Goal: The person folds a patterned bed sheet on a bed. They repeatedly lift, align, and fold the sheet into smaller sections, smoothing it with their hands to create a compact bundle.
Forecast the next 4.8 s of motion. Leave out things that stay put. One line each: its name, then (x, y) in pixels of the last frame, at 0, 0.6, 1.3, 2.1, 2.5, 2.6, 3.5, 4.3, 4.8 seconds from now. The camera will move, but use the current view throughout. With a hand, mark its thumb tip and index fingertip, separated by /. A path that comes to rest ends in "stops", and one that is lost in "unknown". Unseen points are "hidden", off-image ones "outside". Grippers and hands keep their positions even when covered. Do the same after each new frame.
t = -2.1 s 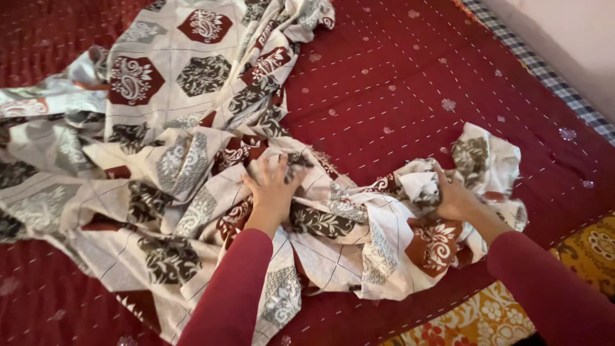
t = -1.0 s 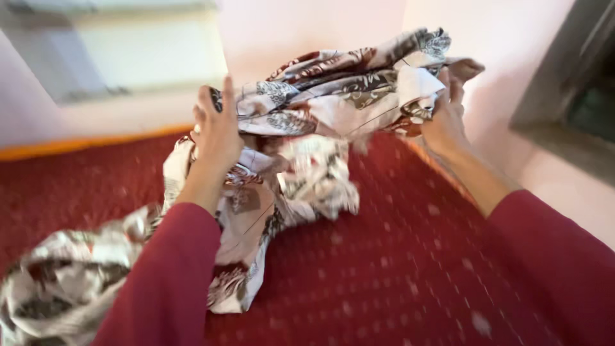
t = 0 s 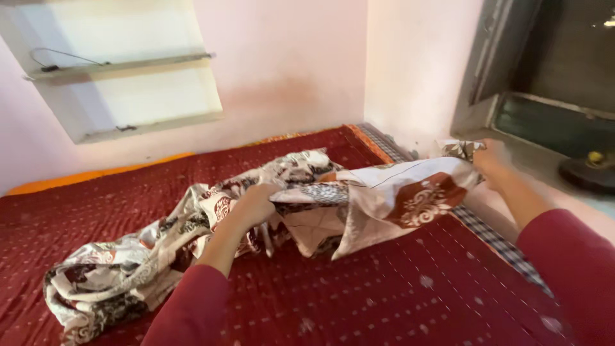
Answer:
cream bed sheet with hexagon pattern: (283, 207) (343, 273) (370, 299) (354, 303) (373, 319) (368, 328) (387, 341) (373, 342) outside
left hand: (269, 206)/(281, 189) (418, 336)/(417, 311) outside outside outside outside outside outside outside
right hand: (478, 153)/(471, 148) outside outside outside outside outside outside outside outside

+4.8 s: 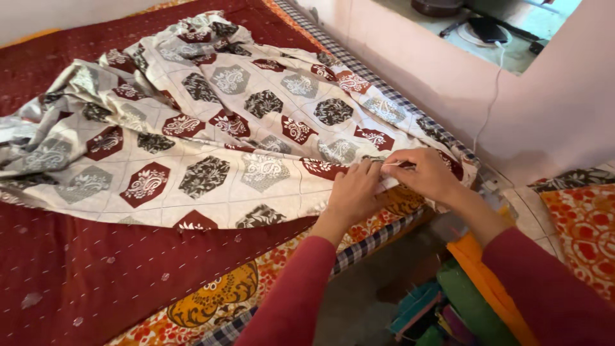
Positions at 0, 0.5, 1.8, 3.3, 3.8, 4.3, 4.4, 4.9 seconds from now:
cream bed sheet with hexagon pattern: (226, 130) (208, 132) (252, 139) (209, 176) (133, 193) (13, 242) (5, 239) (35, 213)
left hand: (382, 200)/(376, 173) (195, 208)/(196, 211) (191, 233)/(174, 226) (7, 296)/(15, 292) outside outside outside outside
right hand: (386, 170)/(387, 166) (423, 173)/(435, 187) (233, 255)/(220, 203) (119, 284)/(118, 298) outside/(56, 292) outside outside outside

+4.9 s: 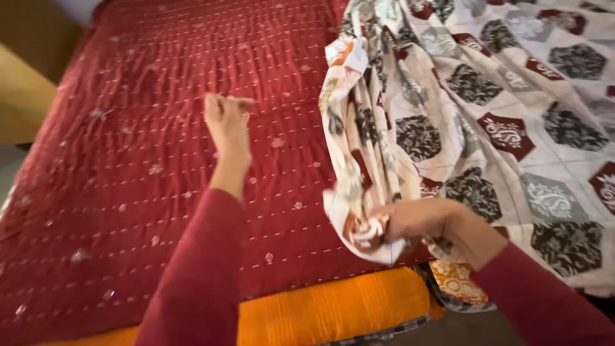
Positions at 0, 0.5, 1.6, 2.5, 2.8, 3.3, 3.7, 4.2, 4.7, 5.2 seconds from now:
cream bed sheet with hexagon pattern: (480, 120) (512, 125) (475, 134) (416, 152) (416, 142) (384, 152) (297, 164) (242, 171) (253, 154) (243, 162)
left hand: (233, 99)/(232, 106) (356, 133)/(360, 142) (292, 186)/(281, 207) (218, 155)/(230, 159) (186, 169)/(200, 168) (173, 201)/(185, 200) (73, 232)/(96, 225) (42, 164)/(43, 162) outside outside
right hand: (389, 245)/(365, 229) (402, 223)/(379, 206) (304, 121)/(313, 130) (259, 156)/(258, 168) (296, 141)/(288, 145) (326, 106)/(328, 105) (70, 118)/(57, 112) outside (122, 201)/(126, 198) (73, 242)/(87, 244)

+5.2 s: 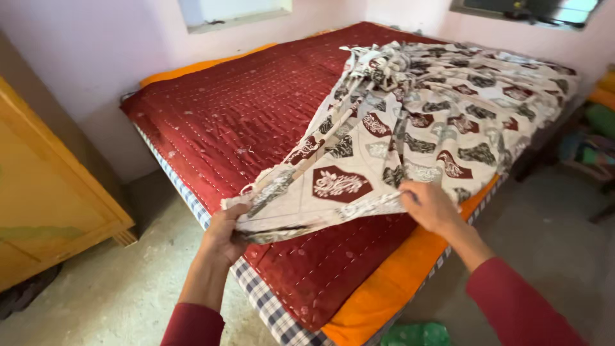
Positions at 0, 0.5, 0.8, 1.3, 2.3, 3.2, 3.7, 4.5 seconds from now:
cream bed sheet with hexagon pattern: (423, 125) (428, 138) (430, 152) (441, 165) (443, 166) (440, 117) (440, 117) (450, 135)
left hand: (247, 204)/(254, 199) (314, 257)/(314, 262) (343, 282)/(353, 279) (379, 304)/(383, 310) (365, 335)/(362, 325) (313, 142)/(328, 138) (331, 102)/(344, 99) (341, 119)/(347, 121)
right hand: (403, 195)/(401, 200) (470, 252)/(479, 240) (385, 265)/(378, 284) (467, 289)/(472, 281) (421, 289)/(435, 276) (385, 154)/(385, 153) (374, 136)/(375, 138) (364, 144)/(371, 139)

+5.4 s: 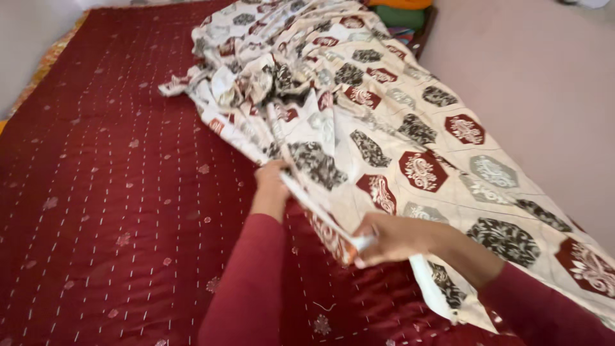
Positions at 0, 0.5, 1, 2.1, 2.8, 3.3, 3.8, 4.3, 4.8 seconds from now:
cream bed sheet with hexagon pattern: (384, 125) (360, 120) (382, 171) (426, 218) (385, 220) (373, 216) (374, 202) (316, 188) (292, 191)
left hand: (285, 160)/(285, 158) (150, 131)/(171, 116) (143, 266)/(160, 251) (263, 325)/(273, 324) outside (181, 247)/(215, 251) (206, 210)/(207, 192) (93, 199)/(153, 206) outside
right hand: (358, 266)/(346, 260) (381, 189)/(373, 170) (406, 275)/(398, 244) outside/(435, 326) (261, 288)/(263, 277) outside (249, 215)/(247, 209) (145, 202)/(158, 203) (136, 249)/(135, 232)

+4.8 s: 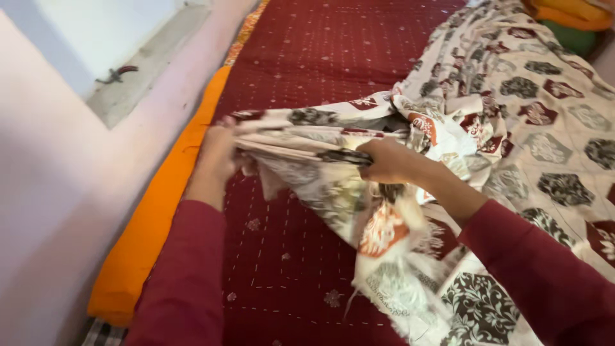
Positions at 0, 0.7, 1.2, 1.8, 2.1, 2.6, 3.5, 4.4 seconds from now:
cream bed sheet with hexagon pattern: (480, 173) (371, 191) (354, 217) (397, 242) (390, 236) (434, 179) stops
left hand: (227, 120)/(240, 126) (28, 231)/(9, 195) (183, 318)/(162, 343) outside outside (495, 327)/(503, 284) outside outside
right hand: (366, 175)/(360, 165) (270, 258)/(262, 264) outside/(214, 328) (365, 334)/(358, 327) (383, 334)/(373, 329) (471, 309)/(457, 287) outside outside

